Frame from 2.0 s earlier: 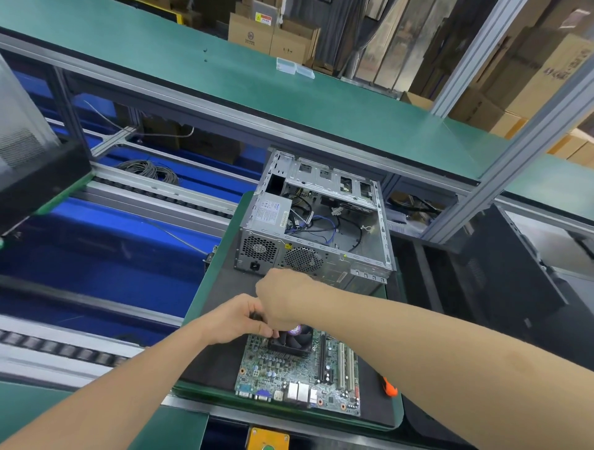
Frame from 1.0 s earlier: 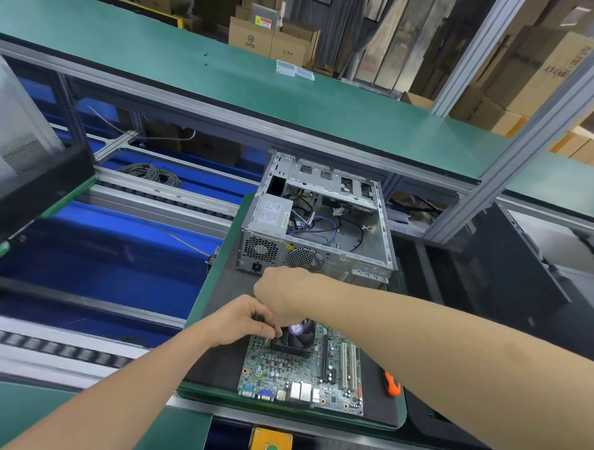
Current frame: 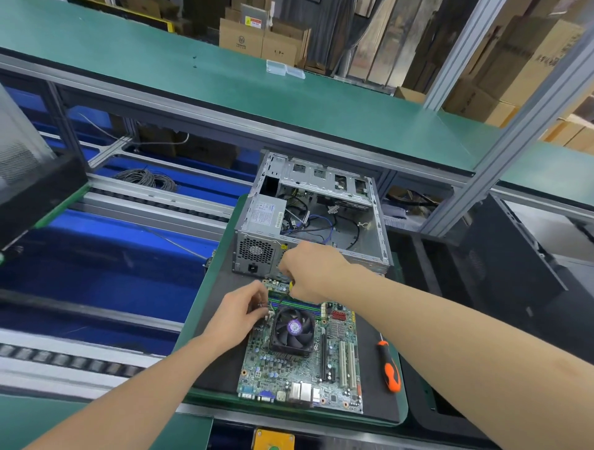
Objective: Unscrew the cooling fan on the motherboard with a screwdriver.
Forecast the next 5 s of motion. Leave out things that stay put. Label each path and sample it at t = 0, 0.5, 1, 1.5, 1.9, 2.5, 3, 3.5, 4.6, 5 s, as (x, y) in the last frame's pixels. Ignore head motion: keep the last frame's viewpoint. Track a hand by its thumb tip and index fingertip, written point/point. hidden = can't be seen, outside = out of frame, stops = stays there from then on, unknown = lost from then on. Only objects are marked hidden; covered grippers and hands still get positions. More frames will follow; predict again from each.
yellow and black screwdriver: (291, 287) (284, 295) (276, 302) (280, 294) stops
left hand: (265, 311)/(265, 306) (262, 322)/(270, 316) (270, 316)/(272, 309) (275, 312)/(275, 311) (271, 304)/(281, 302) (272, 302)/(281, 310) (275, 304)/(283, 308) (275, 306)/(282, 314) (276, 303)/(281, 314) (274, 304)/(286, 304)
right hand: (299, 279)/(299, 277) (292, 286)/(291, 285) (282, 286)/(287, 279) (276, 282)/(292, 292) (277, 285)/(294, 279) (264, 280)/(290, 290) (278, 286)/(282, 285) (277, 281)/(295, 291) (275, 291)/(293, 309) (275, 293)/(272, 291)

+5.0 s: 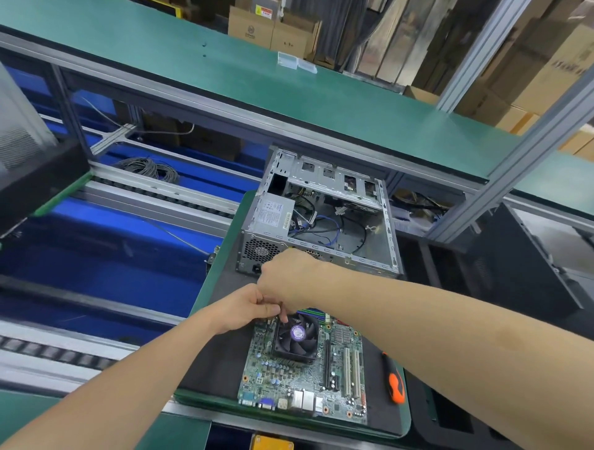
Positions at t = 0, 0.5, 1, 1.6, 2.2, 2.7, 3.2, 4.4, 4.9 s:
yellow and black screwdriver: (286, 300) (287, 299) (286, 300) (284, 301) (284, 297) (285, 295) (305, 294) (343, 347) (339, 345)
left hand: (279, 308)/(291, 310) (281, 308)/(291, 317) (279, 306)/(290, 311) (280, 305)/(296, 308) (280, 308)/(286, 320) (277, 306)/(291, 310) (292, 320)/(307, 307) (323, 375)/(321, 333) (324, 372)/(321, 332)
right hand: (282, 298)/(278, 296) (281, 287)/(301, 300) (283, 301)/(281, 299) (285, 291)/(305, 300) (271, 302)/(284, 291) (289, 284)/(290, 285) (306, 286)/(306, 278) (354, 323)/(365, 328) (346, 325)/(356, 329)

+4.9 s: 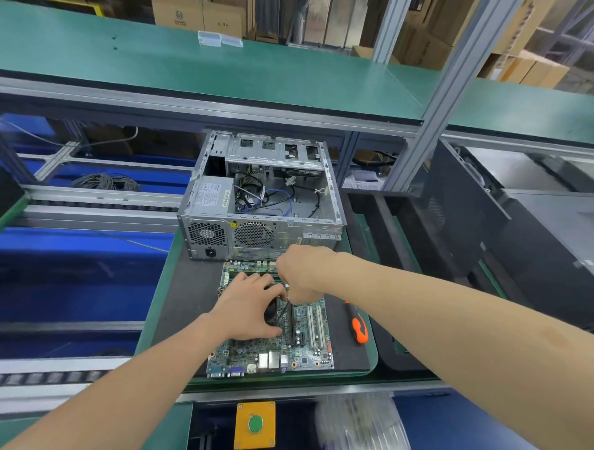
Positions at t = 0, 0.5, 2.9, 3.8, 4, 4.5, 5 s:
yellow and black screwdriver: (287, 301) (284, 301) hidden (284, 286) (285, 287) (288, 290) hidden
left hand: (285, 331)/(279, 296) (282, 332)/(276, 300) (291, 308)/(285, 311) (291, 308)/(278, 314) stops
right hand: (292, 282)/(299, 282) (285, 287)/(297, 284) (287, 293)/(297, 285) (287, 286)/(301, 282) (290, 289)/(283, 295) (273, 278)/(299, 286) (288, 290)/(291, 289)

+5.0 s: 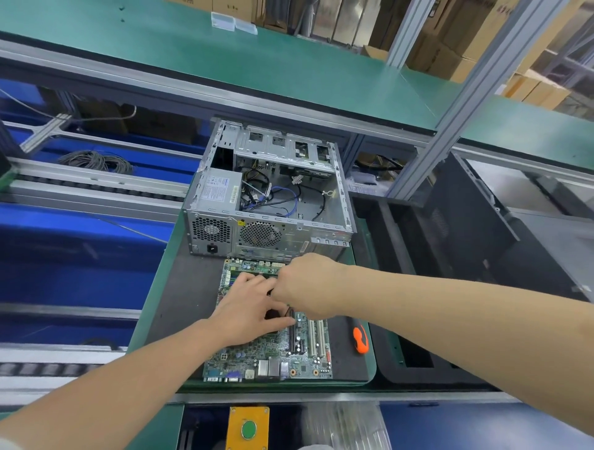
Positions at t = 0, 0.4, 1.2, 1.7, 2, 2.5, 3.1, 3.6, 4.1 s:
yellow and black screwdriver: hidden hidden hidden hidden hidden (311, 283) (297, 291) (298, 286) (299, 282)
left hand: (296, 317)/(276, 319) (297, 315)/(277, 320) (291, 332)/(271, 318) (292, 341)/(275, 306) (280, 338)/(263, 323) (277, 345)/(280, 296) (284, 343)/(282, 294) (287, 289)/(292, 302) (290, 289)/(295, 293)
right hand: (296, 298)/(300, 297) (279, 293)/(306, 289) (299, 295)/(293, 300) (294, 297)/(300, 295) (291, 303)/(287, 307) (307, 281)/(330, 270) (297, 280)/(312, 273) (284, 281)/(299, 276) (298, 285)/(314, 273)

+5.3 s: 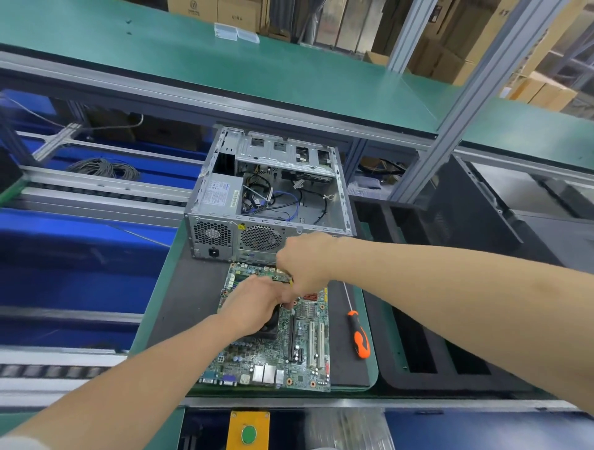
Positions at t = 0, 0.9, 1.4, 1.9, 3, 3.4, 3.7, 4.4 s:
yellow and black screwdriver: (291, 279) hidden hidden (298, 282) (321, 285) (316, 301) (308, 300) (292, 306)
left hand: (279, 292)/(284, 304) (285, 295)/(284, 303) (288, 294)/(287, 299) (288, 295)/(280, 304) (269, 346)/(273, 303) (269, 348)/(283, 303) (272, 348)/(284, 301) (282, 344)/(281, 330)
right hand: (283, 284)/(302, 268) (284, 289)/(303, 269) (292, 276)/(294, 271) (294, 269)/(311, 280) (324, 283)/(328, 273) (317, 298)/(326, 288) (305, 305)/(313, 288) (295, 308)/(302, 303)

